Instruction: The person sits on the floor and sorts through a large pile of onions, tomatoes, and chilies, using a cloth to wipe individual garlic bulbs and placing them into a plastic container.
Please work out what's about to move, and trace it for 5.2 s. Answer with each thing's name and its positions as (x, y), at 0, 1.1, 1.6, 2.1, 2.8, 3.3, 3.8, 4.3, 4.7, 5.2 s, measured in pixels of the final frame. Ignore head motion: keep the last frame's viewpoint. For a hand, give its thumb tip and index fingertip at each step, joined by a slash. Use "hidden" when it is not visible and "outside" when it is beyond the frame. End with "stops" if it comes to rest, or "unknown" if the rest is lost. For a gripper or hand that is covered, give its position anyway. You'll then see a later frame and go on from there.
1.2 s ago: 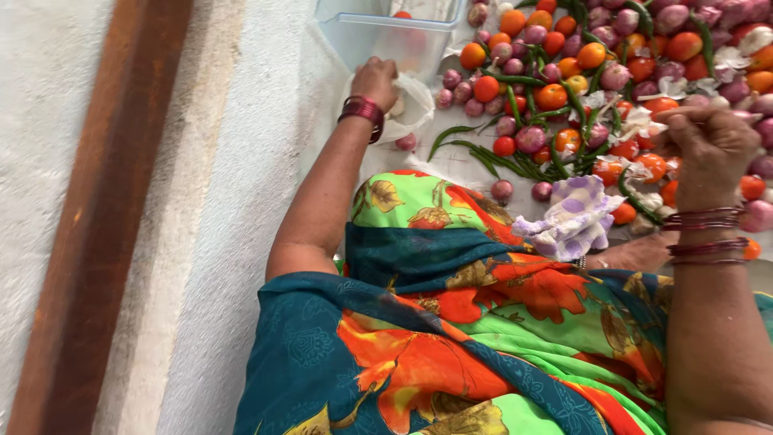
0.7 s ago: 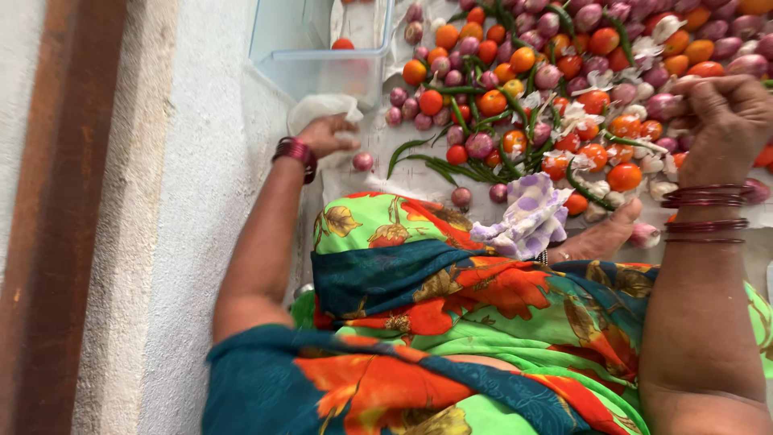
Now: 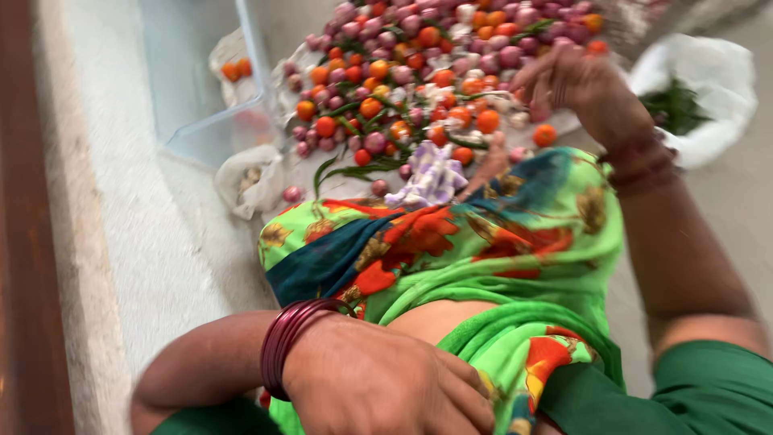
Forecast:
white cloth with purple dots: (429, 178) (429, 178) (398, 231) (395, 231) (453, 186) (475, 69) (432, 124) (425, 118) (446, 138) (449, 126)
orange-red tomato: (459, 117) (459, 117) (459, 117) (436, 105) (397, 85) (394, 107) (428, 135) (412, 133) (452, 120) (420, 138)
left hand: outside/(390, 429) (265, 382)/(242, 381) (251, 117)/(241, 122) (443, 163)/(439, 155) (375, 87)/(386, 74) (393, 121)/(375, 92) (422, 136)/(419, 108) (401, 121)/(401, 108) (405, 131)/(386, 112) (389, 127)/(399, 115)
right hand: (534, 110)/(526, 96) outside/(628, 424) (402, 237)/(378, 209) (372, 239)/(375, 232) (456, 152)/(448, 151) (444, 97)/(437, 83) (426, 111)/(430, 97) (423, 110)/(420, 93) (465, 80)/(444, 80) (427, 88)/(430, 79)

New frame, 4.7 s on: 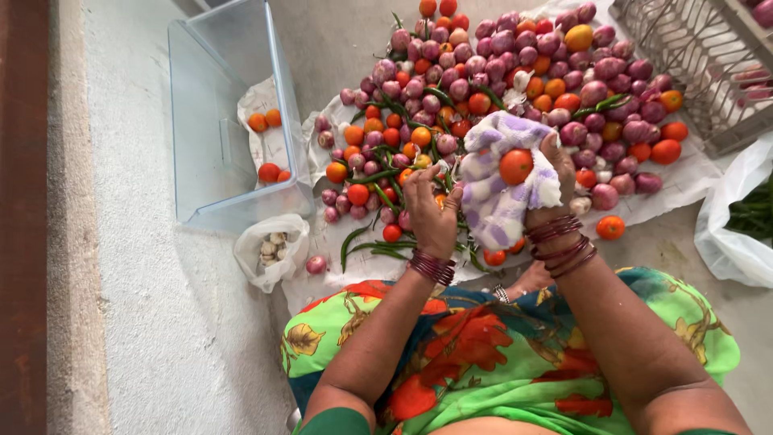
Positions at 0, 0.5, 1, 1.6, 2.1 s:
white cloth with purple dots: (501, 181) (501, 171) (465, 168) (487, 199) (521, 176)
orange-red tomato: (516, 167) (470, 185) (478, 178) (490, 168) (547, 155)
left hand: (467, 185)/(447, 162) (449, 180)/(459, 163) (460, 181)/(466, 165) (469, 174)/(464, 151) (478, 195)/(481, 188)
right hand: (555, 135)/(523, 130) (504, 140)/(506, 127) (465, 187)/(484, 156) (507, 175)/(486, 160) (551, 134)/(547, 106)

